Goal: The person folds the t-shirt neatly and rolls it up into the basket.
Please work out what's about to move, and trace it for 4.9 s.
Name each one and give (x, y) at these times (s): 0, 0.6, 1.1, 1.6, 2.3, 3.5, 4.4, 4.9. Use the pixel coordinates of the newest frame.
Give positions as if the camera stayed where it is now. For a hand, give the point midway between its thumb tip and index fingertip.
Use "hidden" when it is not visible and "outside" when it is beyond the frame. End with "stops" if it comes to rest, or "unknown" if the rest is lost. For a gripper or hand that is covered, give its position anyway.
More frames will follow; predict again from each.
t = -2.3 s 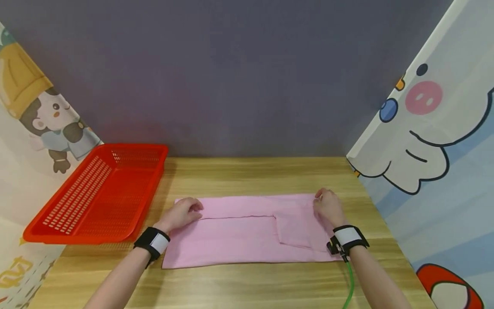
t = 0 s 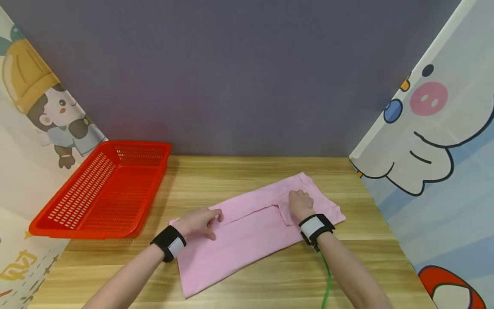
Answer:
left hand: (218, 233) (230, 245) (242, 251) (249, 254) unknown
right hand: (295, 202) (284, 203) (275, 192) (266, 189) (263, 188) unknown

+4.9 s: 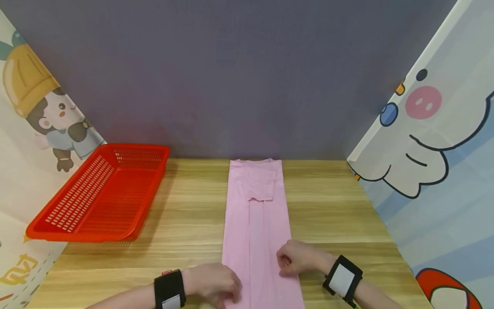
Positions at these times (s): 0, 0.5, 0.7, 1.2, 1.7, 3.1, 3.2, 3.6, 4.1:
left hand: outside outside outside (245, 298) (244, 305) (247, 291) (247, 291) (242, 303) (239, 301)
right hand: (285, 274) (292, 304) outside outside outside (279, 291) (280, 291) (281, 300) (287, 302)

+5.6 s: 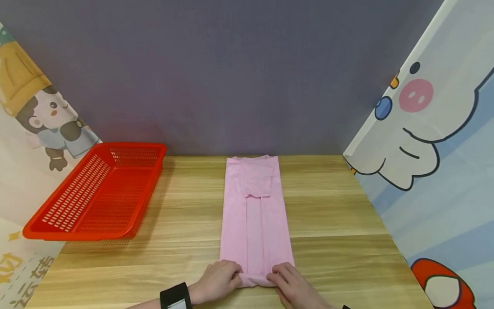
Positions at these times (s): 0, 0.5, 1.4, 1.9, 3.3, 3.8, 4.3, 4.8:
left hand: (241, 286) (245, 286) (246, 287) (244, 285) (242, 283) (245, 284) (246, 277) (245, 279)

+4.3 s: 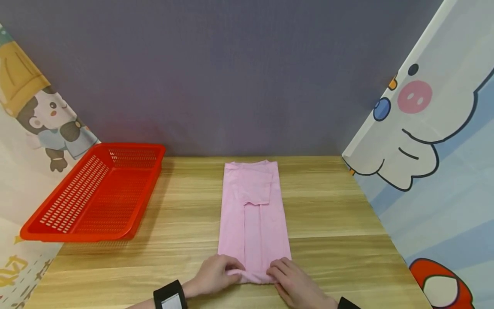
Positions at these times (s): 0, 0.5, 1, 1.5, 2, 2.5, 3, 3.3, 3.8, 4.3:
left hand: (245, 278) (245, 280) (242, 283) (244, 275) (244, 275) (242, 272) (241, 262) (242, 263) (242, 272) (241, 260)
right hand: (273, 282) (273, 279) (274, 279) (274, 279) (274, 274) (275, 270) (272, 268) (272, 267) stops

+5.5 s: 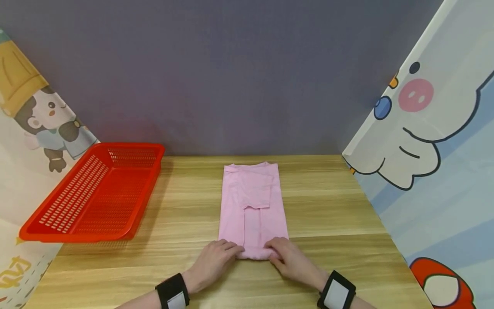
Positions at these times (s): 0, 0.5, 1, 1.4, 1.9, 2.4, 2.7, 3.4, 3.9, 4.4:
left hand: (241, 257) (242, 250) (241, 256) (236, 252) (237, 246) (238, 247) (240, 249) (240, 241) (239, 238) (242, 242)
right hand: (269, 257) (270, 253) (271, 250) (272, 247) (272, 247) (271, 244) (272, 241) (271, 239) (272, 238) (272, 233)

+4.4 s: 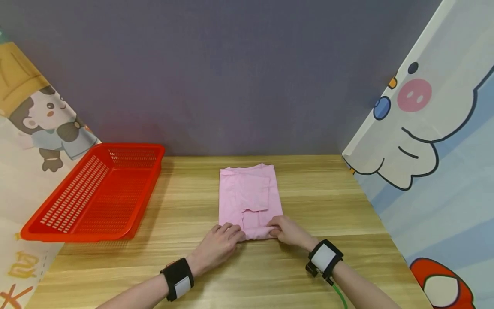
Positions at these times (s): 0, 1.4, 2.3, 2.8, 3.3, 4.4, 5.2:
pink t-shirt: (250, 203) (249, 201) (249, 198) (250, 198) (249, 197) stops
left hand: (241, 242) (240, 230) (242, 226) (240, 223) (236, 221) (236, 215) (234, 213)
right hand: (271, 233) (268, 229) (268, 225) (267, 223) (267, 220) (271, 217) (270, 212)

